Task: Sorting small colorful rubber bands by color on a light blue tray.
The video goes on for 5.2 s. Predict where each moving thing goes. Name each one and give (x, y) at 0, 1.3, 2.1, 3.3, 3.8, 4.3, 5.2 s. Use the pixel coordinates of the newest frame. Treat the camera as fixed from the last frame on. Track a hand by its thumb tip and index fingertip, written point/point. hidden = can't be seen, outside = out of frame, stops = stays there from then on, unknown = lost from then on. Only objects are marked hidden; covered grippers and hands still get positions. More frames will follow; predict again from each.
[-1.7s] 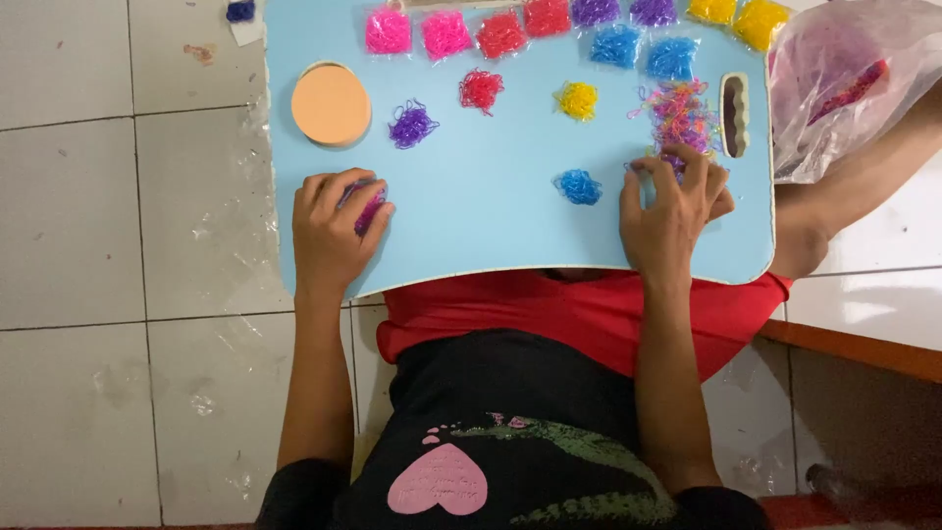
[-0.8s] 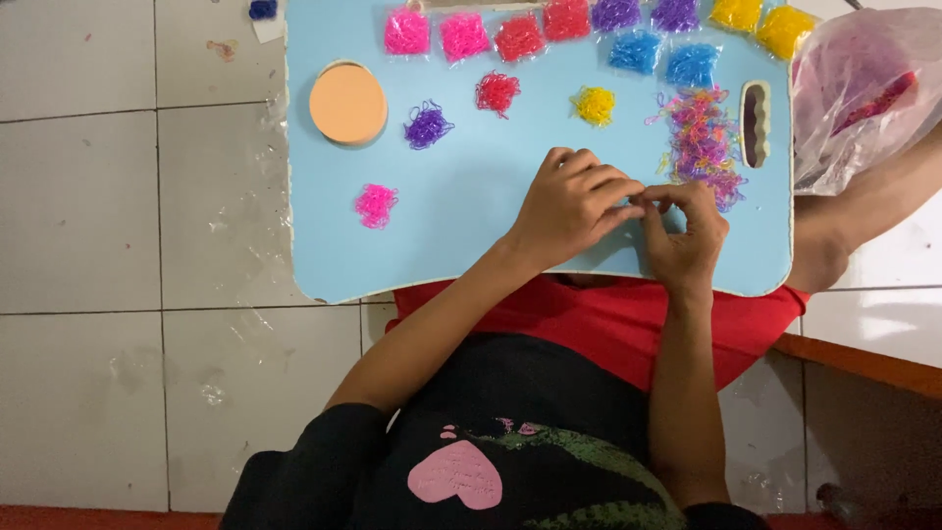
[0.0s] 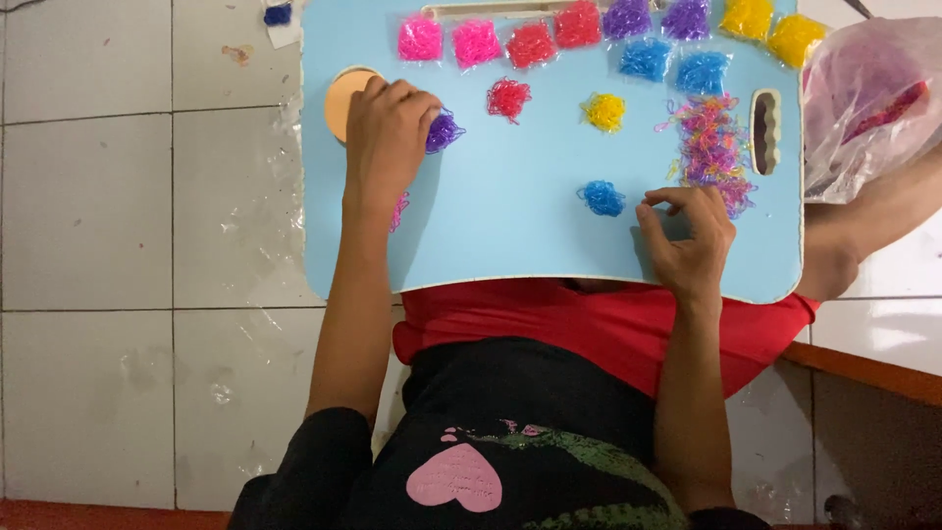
left hand: (432, 110)/(435, 109) (417, 164)/(433, 118) (538, 158)/(546, 134) (598, 205)/(601, 177) (602, 229)/(631, 202) (601, 226)/(621, 207) (627, 192)/(638, 146)
right hand: (639, 209)/(651, 199) (642, 202)/(642, 198) (703, 191)/(700, 183) (760, 119)/(756, 109) (739, 103)/(744, 85) (743, 109)/(746, 104) (661, 146)/(659, 146)

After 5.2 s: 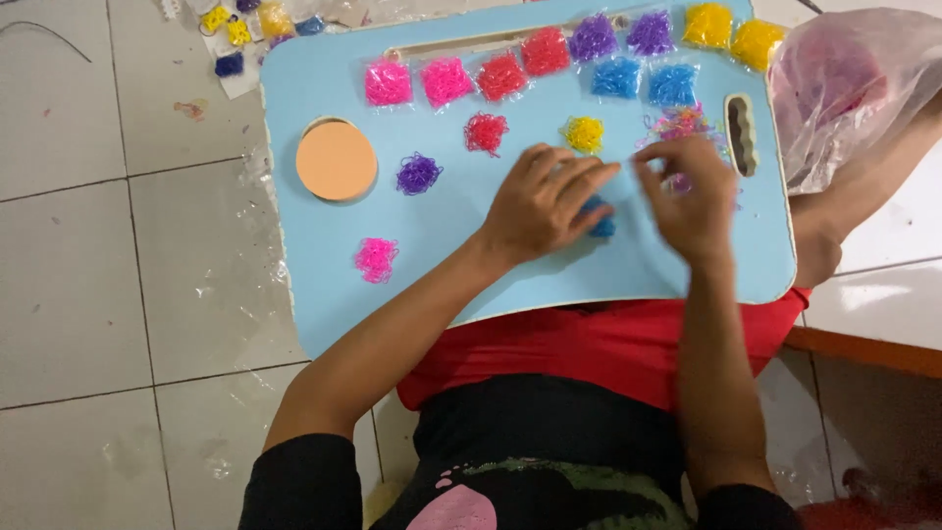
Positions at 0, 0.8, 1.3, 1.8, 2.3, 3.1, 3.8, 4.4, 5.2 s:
left hand: (614, 208)/(619, 163) (487, 110)/(485, 117) (498, 116)/(496, 107) (533, 145)/(545, 137) (537, 167)/(548, 167) (538, 166)/(552, 165) (587, 223)/(604, 223) stops
right hand: (639, 158)/(638, 159) (679, 149)/(681, 138) (654, 119)/(654, 119) (609, 125)/(611, 126) (608, 128)/(612, 104) (616, 118)/(623, 83) (720, 157)/(711, 139) (706, 143)/(710, 126) (763, 166)/(741, 124)

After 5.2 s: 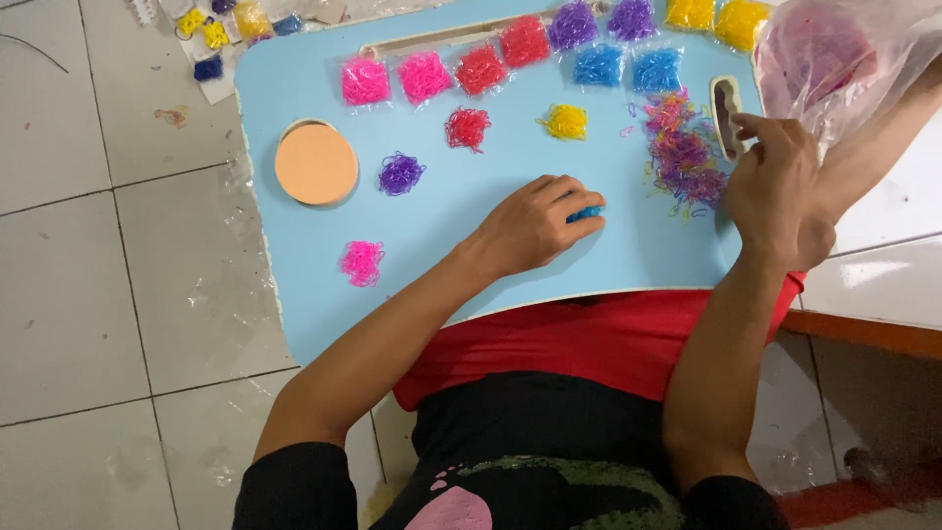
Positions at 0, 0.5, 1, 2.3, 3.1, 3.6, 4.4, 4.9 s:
left hand: (579, 220)/(593, 223) (578, 220)/(593, 222) (578, 220)/(593, 222) (578, 222)/(595, 222) (579, 221)/(594, 223) (576, 221)/(598, 215) (587, 185)/(581, 188) (583, 201)/(592, 191)
right hand: (759, 158)/(736, 117) (734, 143)/(715, 104) (710, 131)/(715, 125) (705, 138)/(705, 123) (699, 139)/(704, 123) (698, 143)/(694, 129) (627, 180)/(620, 170) (705, 158)/(709, 145)

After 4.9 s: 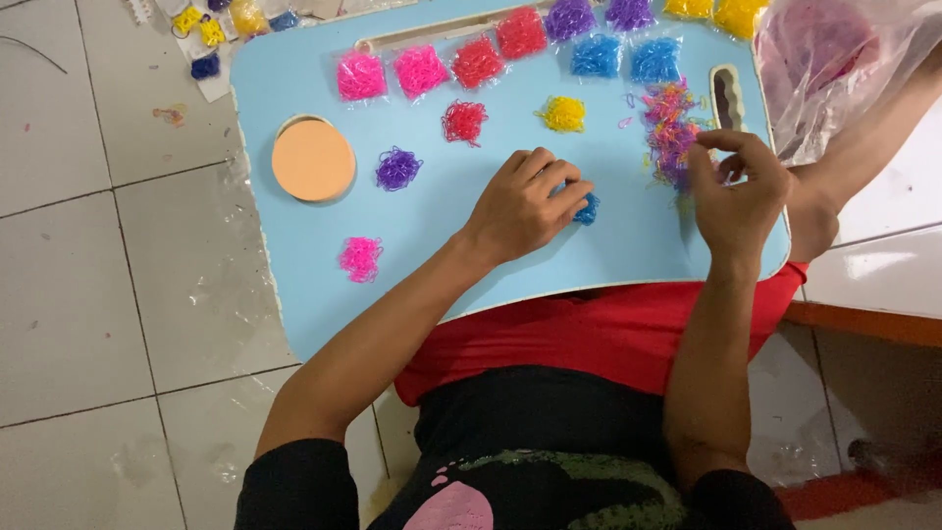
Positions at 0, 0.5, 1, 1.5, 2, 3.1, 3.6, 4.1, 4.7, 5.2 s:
small pink rubber band: (693, 141) (596, 177) (558, 160) (386, 221) (386, 250) (384, 254) (384, 254) (384, 254) hidden hidden
left hand: (578, 195)/(586, 186) (581, 190)/(585, 160) (549, 158)/(547, 165) (382, 224)/(379, 218) (385, 251)/(383, 245) (368, 240)/(368, 246) (412, 240)/(410, 247) (495, 249)/(492, 249) (402, 250)/(358, 208) (382, 242)/(381, 229)
right hand: (699, 151)/(703, 138) (603, 171)/(612, 173) (584, 172)/(580, 168) (577, 172)/(572, 166) (574, 171)/(573, 166) (570, 174)/(568, 168) (547, 193)/(555, 188) (514, 235)/(512, 248) (695, 176)/(697, 165) (704, 174)/(704, 163)

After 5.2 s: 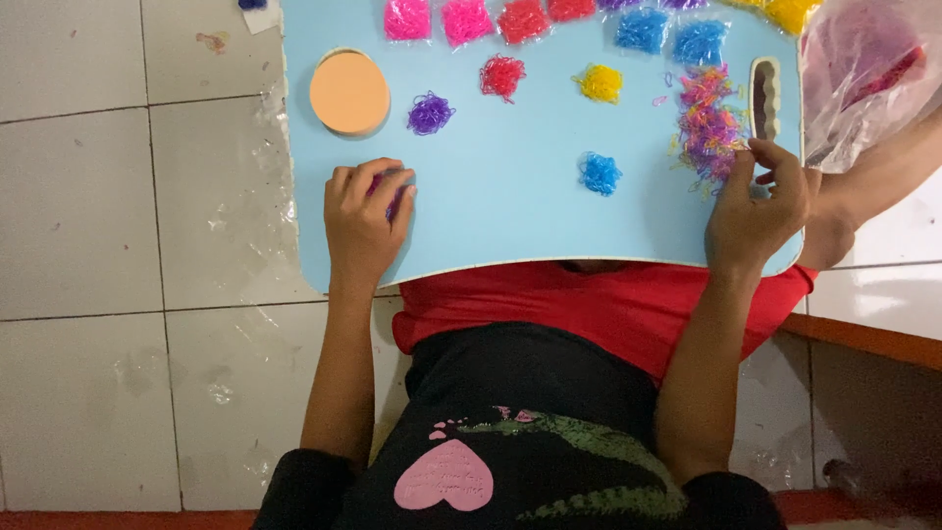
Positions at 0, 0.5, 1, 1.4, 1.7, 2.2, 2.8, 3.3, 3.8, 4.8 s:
left hand: (407, 188)/(408, 174) (416, 191)/(411, 174) (417, 191)/(411, 175) (417, 191)/(411, 175) (418, 190)/(412, 175) (417, 191)/(411, 172) (480, 198)/(484, 178) stops
right hand: (748, 157)/(750, 145) (735, 158)/(735, 145) (683, 158)/(683, 154) (684, 160)/(690, 164) (687, 164)/(688, 163) (699, 164)/(700, 158) (680, 166)/(678, 167) (669, 175)/(675, 169) (683, 163)/(679, 161) (671, 159)/(667, 161)

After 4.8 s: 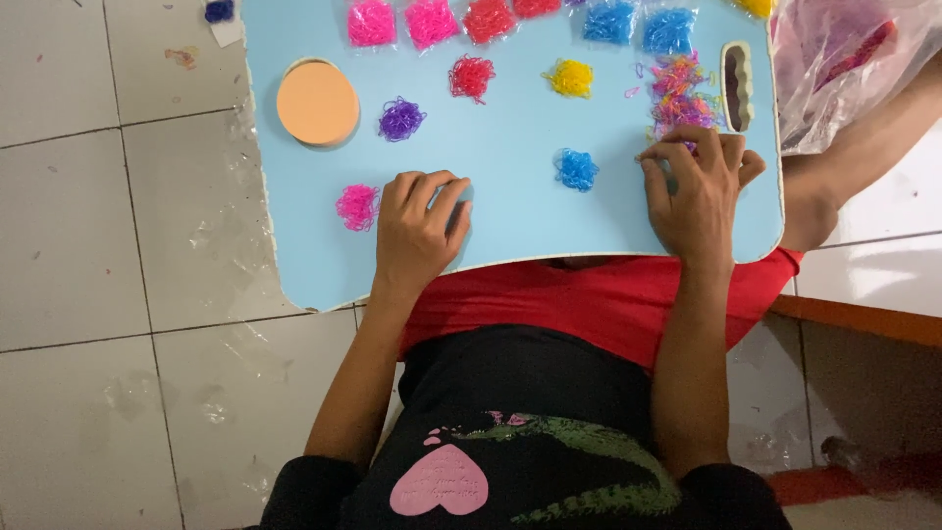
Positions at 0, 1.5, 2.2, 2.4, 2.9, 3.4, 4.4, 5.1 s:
small red rubber band: hidden hidden hidden hidden hidden (666, 152) (610, 136) (571, 114)
left hand: (466, 198)/(467, 182) (631, 163)/(629, 162) (385, 101)/(389, 87) (475, 124)/(490, 107) (570, 130)/(570, 125) (567, 128)/(573, 118) (589, 147)/(598, 129) (570, 119)/(569, 117)
right hand: (647, 153)/(643, 155) (698, 155)/(705, 153) (695, 155)/(694, 146) (701, 160)/(697, 149) (675, 154)/(670, 148) (671, 160)/(676, 148) (620, 135)/(626, 123) (616, 138)/(614, 130)

